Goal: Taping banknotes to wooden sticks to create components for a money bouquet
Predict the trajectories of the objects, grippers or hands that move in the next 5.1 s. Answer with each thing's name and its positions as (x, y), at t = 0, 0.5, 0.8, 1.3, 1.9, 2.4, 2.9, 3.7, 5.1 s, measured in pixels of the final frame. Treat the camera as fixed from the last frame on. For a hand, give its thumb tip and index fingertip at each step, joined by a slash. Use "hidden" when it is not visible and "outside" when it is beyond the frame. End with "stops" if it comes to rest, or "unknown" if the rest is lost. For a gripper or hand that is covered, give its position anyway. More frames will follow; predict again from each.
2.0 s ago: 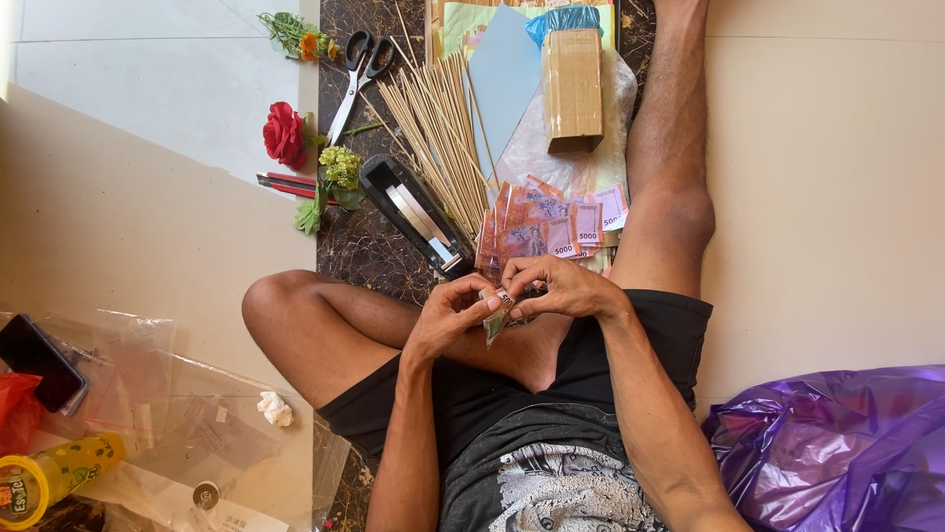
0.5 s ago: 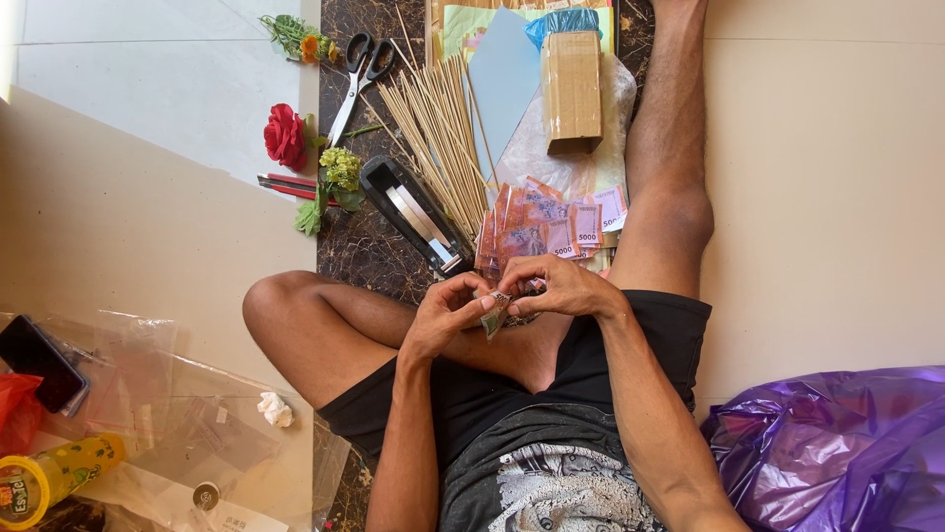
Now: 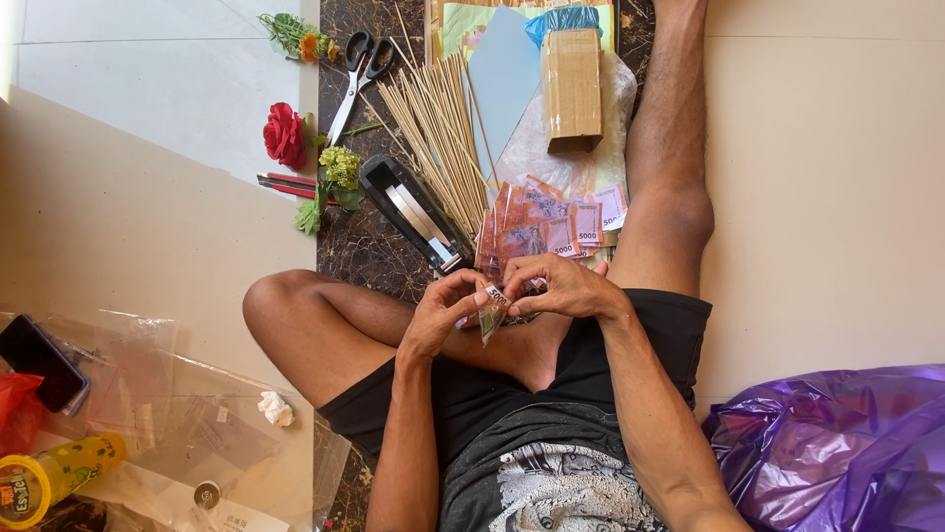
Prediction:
banknote folded into a cone: (492, 313) (499, 302) (499, 301) (493, 319) (424, 288) (429, 287) stops
left hand: (489, 300)/(490, 290) (503, 304)/(501, 282) (498, 317)/(493, 303) (495, 325)/(489, 318) (415, 293)/(407, 293) (421, 293)/(413, 292) stops
right hand: (505, 314)/(507, 309) (510, 302)/(508, 300) (515, 309)/(513, 303) (503, 320)/(502, 312) (455, 256)/(454, 249) (444, 256)/(444, 258) (448, 257)/(450, 260) (460, 269)/(461, 271) (456, 272)/(453, 277)

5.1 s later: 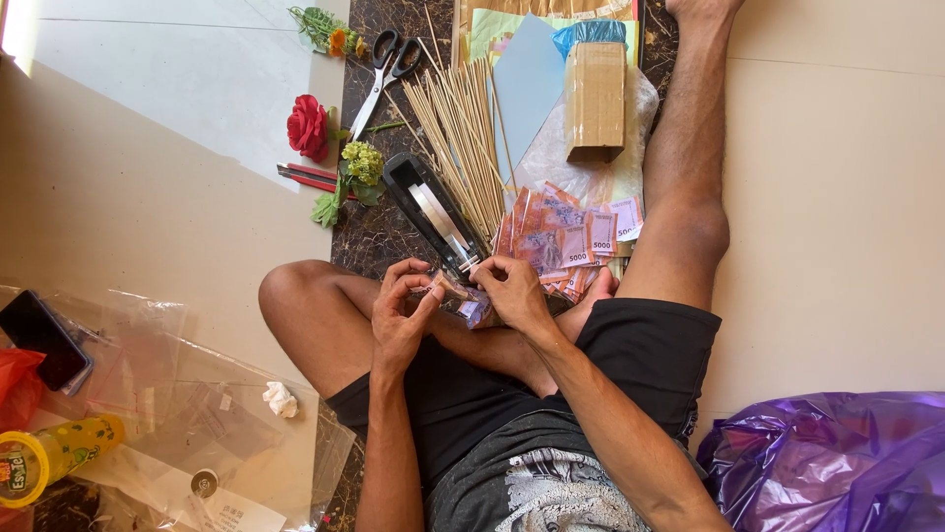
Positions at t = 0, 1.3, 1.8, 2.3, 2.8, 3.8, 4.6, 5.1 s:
banknote folded into a cone: (450, 287) (453, 288) (455, 290) (457, 292) (459, 294) (477, 335) (475, 342) (479, 345)
left hand: (443, 291)/(435, 289) (443, 291)/(435, 290) (446, 291)/(439, 289) (449, 292)/(441, 291) (451, 293)/(444, 292) (472, 328)/(467, 324) stops
right hand: (473, 273)/(469, 278) (474, 275)/(473, 275) (476, 273)/(478, 276) (476, 273)/(480, 278) (492, 277)/(496, 278) (479, 328)/(496, 329) (474, 336)/(487, 338) (477, 337)/(485, 338)

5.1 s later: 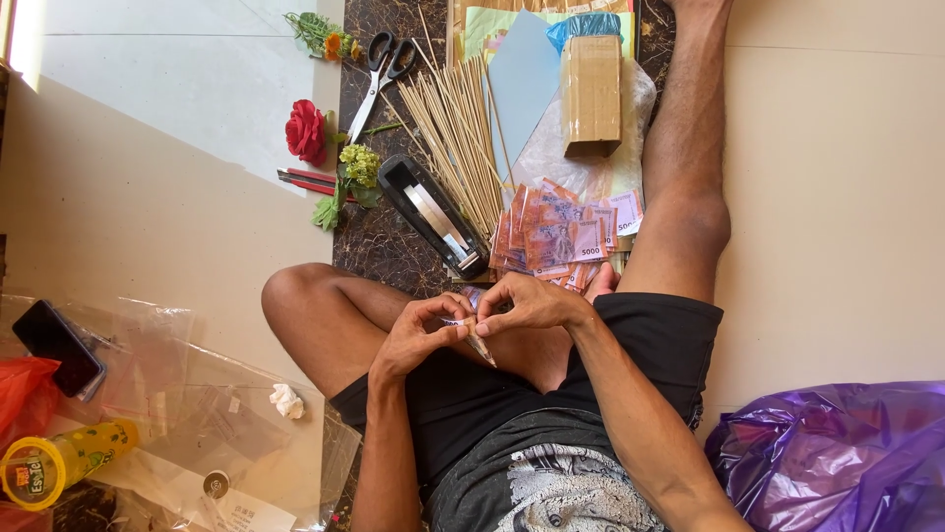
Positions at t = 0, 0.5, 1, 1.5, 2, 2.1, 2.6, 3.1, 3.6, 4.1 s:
banknote folded into a cone: (477, 341) (478, 335) (460, 327) (452, 291) (444, 292) (442, 292) hidden hidden hidden hidden
folded purple banknote: (472, 297) (472, 297) (472, 297) (472, 297) (480, 299) (478, 300) (478, 312) (446, 292) (446, 292) hidden
flat 5000 banknote in clear sleeve: (565, 242) (565, 242) (565, 242) (565, 242) (565, 242) (565, 242) (553, 235) (556, 239) (551, 258) (510, 265)
left hand: (470, 332)/(464, 328) (468, 330)/(462, 327) (447, 319)/(442, 316) (448, 289)/(440, 289) (444, 291)/(442, 288) (444, 292)/(444, 288) (491, 308)/(491, 298) (528, 283)/(525, 269) (519, 264)/(522, 278) (484, 271)/(490, 262)
right hand: (475, 333)/(483, 334) (476, 322)/(483, 319) (480, 316)/(487, 314) (504, 309)/(498, 287) (498, 301)/(490, 296) (496, 306)/(490, 298) (543, 255)/(542, 225) (549, 265)/(547, 222) (578, 248)/(595, 216) (565, 277)/(549, 261)

